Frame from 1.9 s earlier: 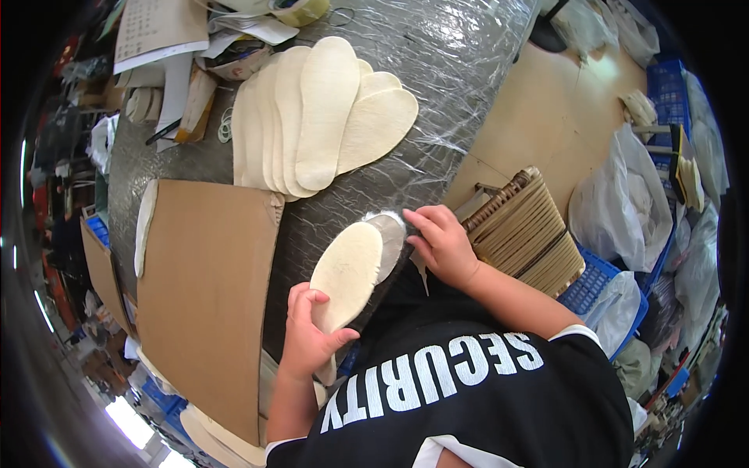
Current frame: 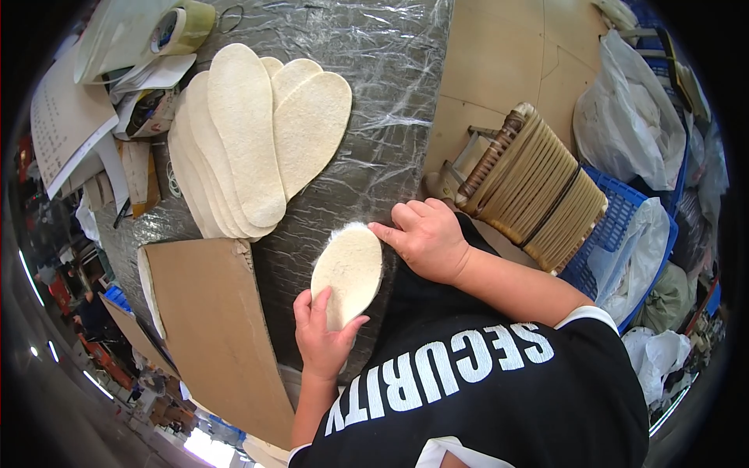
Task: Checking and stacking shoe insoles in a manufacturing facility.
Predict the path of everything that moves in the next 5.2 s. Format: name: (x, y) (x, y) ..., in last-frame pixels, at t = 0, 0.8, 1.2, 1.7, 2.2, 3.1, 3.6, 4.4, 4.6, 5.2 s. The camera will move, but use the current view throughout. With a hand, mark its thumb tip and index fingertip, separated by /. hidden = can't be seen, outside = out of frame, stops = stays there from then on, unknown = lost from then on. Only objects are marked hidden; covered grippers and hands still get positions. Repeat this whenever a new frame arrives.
cream felt insole: (346, 281) (368, 278) (359, 291) (362, 287) (362, 274) (335, 276) (335, 274) (338, 269) (342, 265) (334, 272)
white fleece insole: (365, 232) (365, 232) (358, 271) (348, 265) (310, 272) stops
left hand: (364, 321)/(326, 292) (387, 321)/(348, 291) (372, 317)/(337, 295) (343, 302)/(335, 295) (339, 295)/(335, 290) (313, 295)/(311, 292) (319, 291)/(314, 289) (329, 283)/(323, 282) (336, 287)/(326, 278) (321, 322)/(323, 310)
right hand: (392, 239)/(376, 230) (412, 274)/(368, 221) (404, 280)/(341, 261) (416, 286)/(348, 252) (394, 281)/(351, 224) (370, 277)/(367, 267) (371, 279)/(366, 269) (369, 280)/(346, 264) (371, 295)/(310, 288) (362, 325)/(307, 322)

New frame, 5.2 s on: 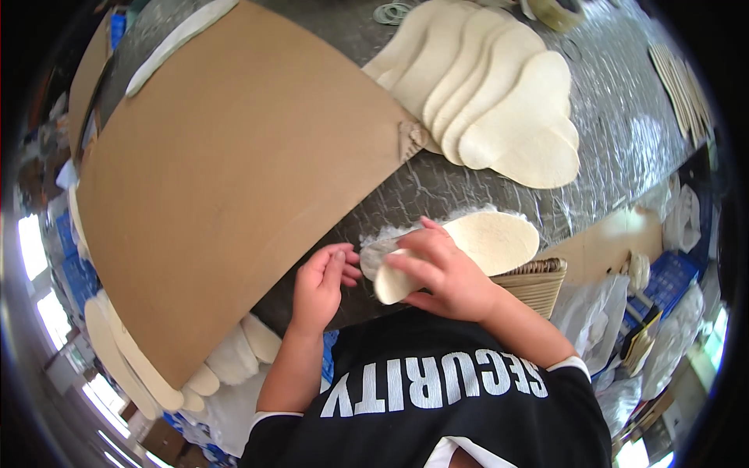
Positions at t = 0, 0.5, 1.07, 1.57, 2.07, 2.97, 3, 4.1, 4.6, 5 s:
cream felt insole: (462, 248) (468, 251) (471, 250) (467, 252) (469, 251) (473, 249) (474, 249) (449, 264) (448, 277) (451, 280)
white fleece insole: (404, 238) (416, 251) (415, 247) (411, 234) (412, 232) (415, 231) (416, 231) (414, 241) (403, 251) (404, 250)
left hand: (346, 260)/(352, 250) (372, 260)/(375, 259) (377, 257)/(384, 259) (384, 254)/(392, 253) (389, 248)/(398, 247) (396, 254)/(400, 254) (396, 255)/(400, 255) (377, 275)/(365, 246) (393, 274)/(380, 254) (392, 268)/(390, 258)
right hand: (409, 301)/(386, 259) (427, 297)/(415, 249) (428, 292)/(417, 242) (431, 288)/(413, 237) (432, 287)/(415, 236) (427, 285)/(413, 239) (425, 285)/(412, 240) (414, 265)/(410, 235) (408, 255)/(411, 249) (403, 247)/(411, 252)

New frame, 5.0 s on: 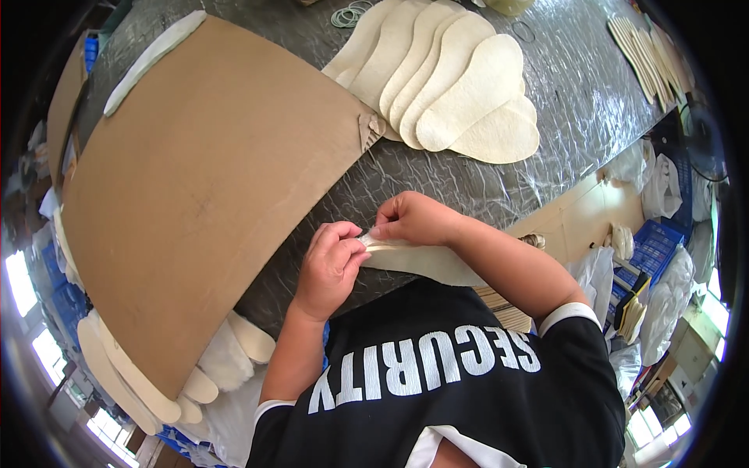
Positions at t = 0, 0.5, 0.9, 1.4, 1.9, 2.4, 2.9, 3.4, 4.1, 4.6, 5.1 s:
cream felt insole: (424, 262) (422, 266) (423, 271) (410, 279) (442, 263) (438, 286) (411, 270) (395, 258) (385, 255) (396, 269) (82, 350)
white fleece insole: (374, 238) (382, 242) (379, 237) (376, 248) (434, 276) (435, 296) (413, 288) (400, 281) (381, 243) (400, 248) (74, 363)
left hand: (365, 257)/(361, 246) (373, 255)/(369, 248) (372, 255)/(367, 250) (372, 267)/(361, 255) (379, 284)/(359, 222) (399, 280)/(388, 258) (359, 257)/(355, 256) (362, 259)/(352, 244) (367, 267)/(340, 225) (381, 273)/(361, 228) (121, 421)/(110, 417)
right hand: (373, 236)/(382, 240) (372, 239)/(380, 240) (376, 253)/(380, 248) (385, 271)/(385, 250) (398, 236)/(393, 244) (398, 265)/(387, 277) (419, 301)/(402, 280) (396, 274)/(404, 267) (386, 272)/(380, 219) (421, 265)/(426, 206) (475, 173)/(475, 167)

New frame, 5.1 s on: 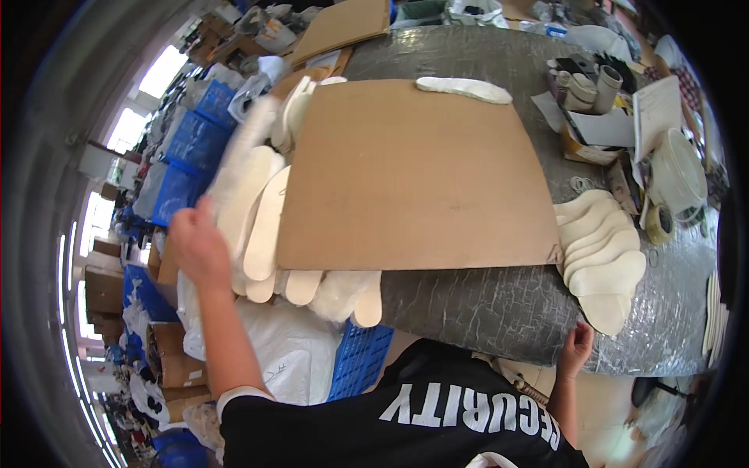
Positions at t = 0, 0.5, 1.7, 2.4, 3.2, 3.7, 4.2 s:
cream felt insole: (609, 275) (615, 284) (556, 299) (541, 303) (547, 400) (557, 384) (531, 350)
white fleece insole: (465, 88) (465, 88) (458, 89) (491, 126) (481, 310) (471, 311) (484, 301)
left hand: (209, 221)/(206, 207) (213, 186)/(212, 175) (453, 106)/(448, 91) (466, 128)/(460, 129) (429, 332)/(441, 294) (421, 312)/(439, 301) (459, 344)/(483, 334)
right hand: (571, 330)/(574, 326) (578, 312)/(601, 299) (485, 332)/(499, 304) (553, 320)/(572, 317) (561, 421)/(579, 396) (571, 417)/(591, 384) (539, 371)/(541, 359)

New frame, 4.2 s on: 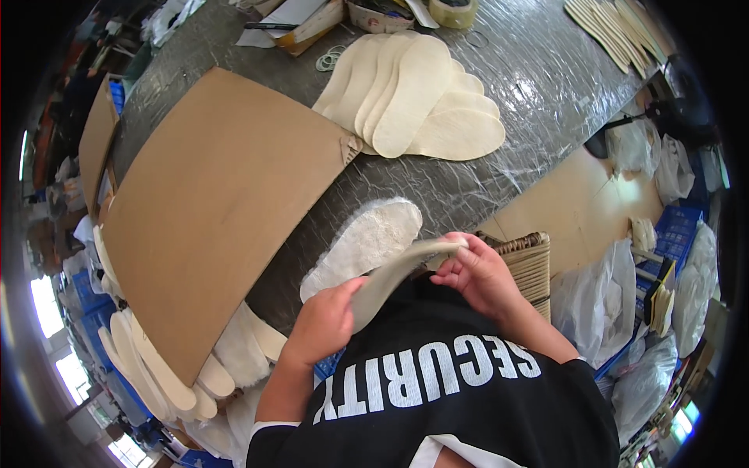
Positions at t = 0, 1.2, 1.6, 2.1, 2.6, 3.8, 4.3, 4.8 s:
cream felt insole: (398, 267) (366, 248) (364, 248) (365, 246) (367, 245) (362, 263) (365, 260) (374, 244)
left hand: (349, 309)/(360, 280) (356, 290)/(345, 250) (356, 290)/(346, 251) (357, 288)/(347, 249) (361, 288)/(351, 246) (331, 279)/(324, 272) (333, 276)/(326, 270) (312, 290)/(313, 281)
right hand: (451, 256)/(446, 239) (418, 245)/(406, 221) (417, 245)/(405, 222) (418, 245)/(404, 221) (416, 246)/(406, 219) (409, 280)/(377, 223) (388, 286)/(353, 231) (359, 296)/(319, 262)

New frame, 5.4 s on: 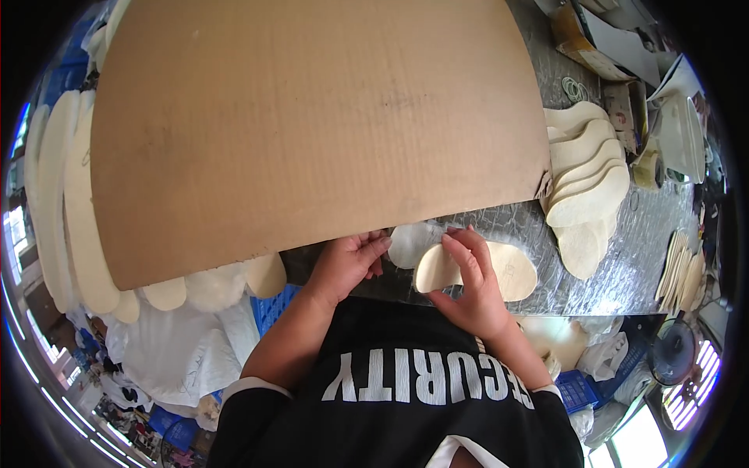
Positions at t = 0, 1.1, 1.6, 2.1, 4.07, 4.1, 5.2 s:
cream felt insole: (480, 270) (478, 269) (481, 268) (481, 269) (485, 270) (485, 270) (453, 276)
left hand: (384, 240)/(388, 247) (410, 253)/(408, 259) (411, 252)/(408, 260) (400, 247)/(400, 254) (414, 260)/(411, 264) (415, 262)/(411, 264) (404, 258)/(401, 243)
right hand: (432, 291)/(441, 237) (434, 287)/(441, 235) (432, 285)/(441, 232) (435, 282)/(449, 238) (434, 286)/(444, 241) (433, 286)/(444, 241) (423, 265)/(424, 243)

